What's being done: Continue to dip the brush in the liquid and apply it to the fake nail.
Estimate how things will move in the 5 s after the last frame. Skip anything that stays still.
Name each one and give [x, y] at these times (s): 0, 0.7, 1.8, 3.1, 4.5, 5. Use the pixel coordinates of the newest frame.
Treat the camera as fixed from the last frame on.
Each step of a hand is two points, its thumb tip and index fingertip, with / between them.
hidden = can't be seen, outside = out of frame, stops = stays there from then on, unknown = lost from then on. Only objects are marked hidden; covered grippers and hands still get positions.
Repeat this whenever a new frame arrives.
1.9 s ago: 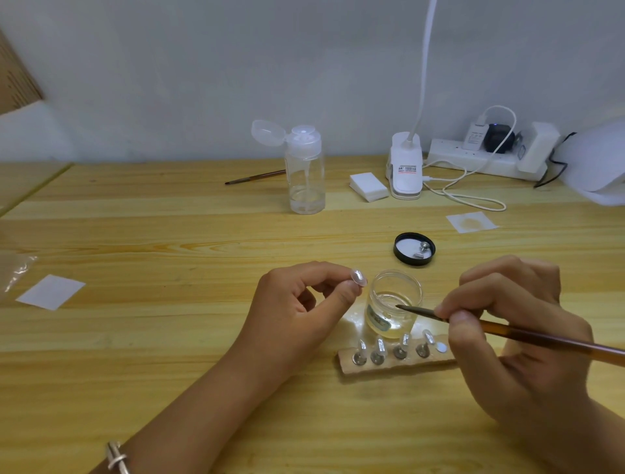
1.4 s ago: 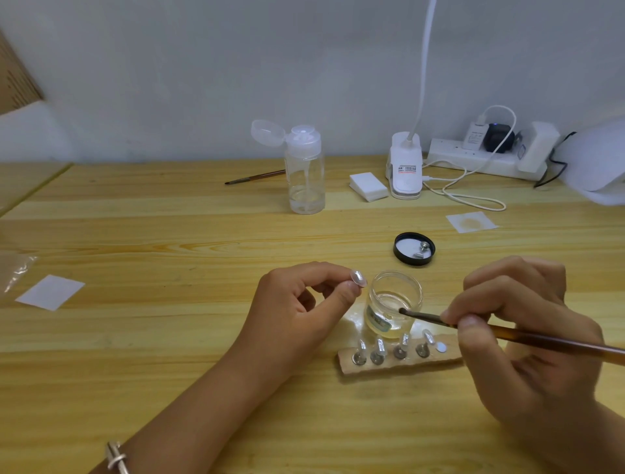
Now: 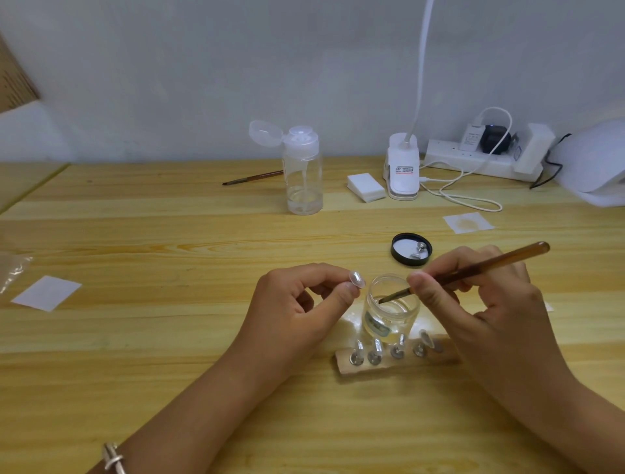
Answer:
brown-handled nail brush: [467, 272] [508, 265] [494, 284] [498, 286] [491, 293] hidden
right hand: [414, 281]/[419, 290] [453, 260]/[444, 270] [444, 281]/[435, 270] [441, 286]/[432, 281] [435, 285]/[425, 275] unknown

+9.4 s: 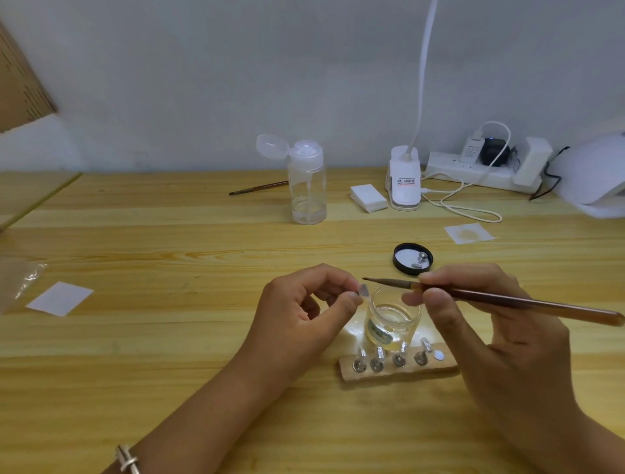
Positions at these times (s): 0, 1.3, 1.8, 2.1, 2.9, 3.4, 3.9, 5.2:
brown-handled nail brush: [493, 299] [496, 310] [494, 305] [500, 312] [503, 304] [486, 316] [502, 311] [494, 313]
fake nail on small metal stand: [363, 290] [360, 291] [360, 289] [359, 288] [354, 278] stops
left hand: [358, 296]/[368, 297] [356, 294]/[364, 295] [357, 294]/[363, 293] [357, 295]/[365, 294] [350, 280]/[366, 283] stops
right hand: [432, 296]/[427, 283] [436, 301]/[427, 303] [433, 298]/[426, 297] [437, 303]/[427, 302] [442, 295]/[438, 281] [423, 304]/[418, 284] [440, 300]/[428, 290] [433, 301]/[421, 294]

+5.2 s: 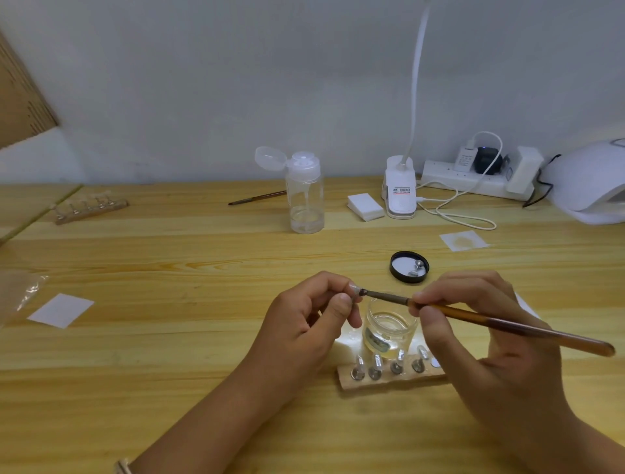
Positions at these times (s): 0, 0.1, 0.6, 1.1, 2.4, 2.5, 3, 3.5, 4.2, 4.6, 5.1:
brown-handled nail brush: [485, 321] [495, 317] [496, 315] [488, 321] [488, 309] [482, 314] [480, 314] [491, 320] [479, 324] [479, 334] [492, 333]
fake nail on small metal stand: [354, 290] [356, 291] [350, 292] [350, 291] [356, 302] stops
left hand: [347, 292]/[362, 296] [347, 292]/[363, 295] [343, 293]/[361, 304] [345, 295]/[361, 310] [348, 297]/[366, 315] stops
right hand: [427, 309]/[416, 302] [433, 307]/[424, 297] [435, 305]/[423, 295] [426, 310]/[416, 303] [432, 302]/[420, 296] [428, 306]/[416, 301] [429, 308]/[417, 303] [434, 311]/[423, 316] [421, 311]/[409, 309] [418, 319]/[405, 313] [430, 316]/[420, 319]

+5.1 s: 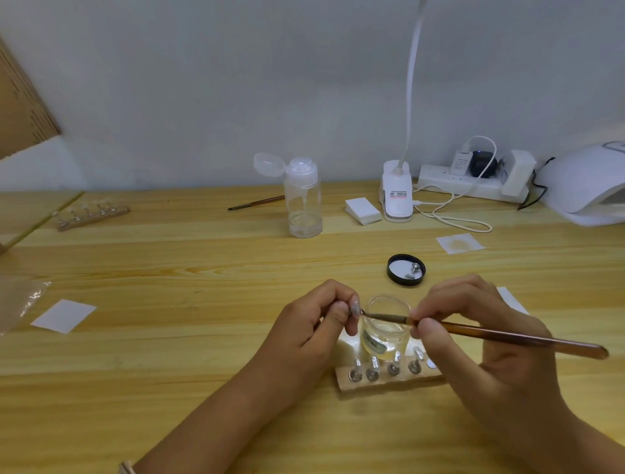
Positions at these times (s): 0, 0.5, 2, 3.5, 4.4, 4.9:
brown-handled nail brush: [483, 333] [489, 331] [471, 336] [467, 337] [470, 355] hidden
fake nail on small metal stand: [354, 309] [353, 304] [350, 296] stops
left hand: [347, 304]/[364, 319] [345, 301]/[362, 316] [354, 300]/[354, 300] [350, 306]/[358, 309] [350, 303]/[356, 303] [352, 302]/[356, 302]
right hand: [424, 318]/[415, 321] [434, 319]/[424, 327] [419, 317]/[398, 309] [412, 315]/[393, 308] [414, 326]/[395, 325] unknown

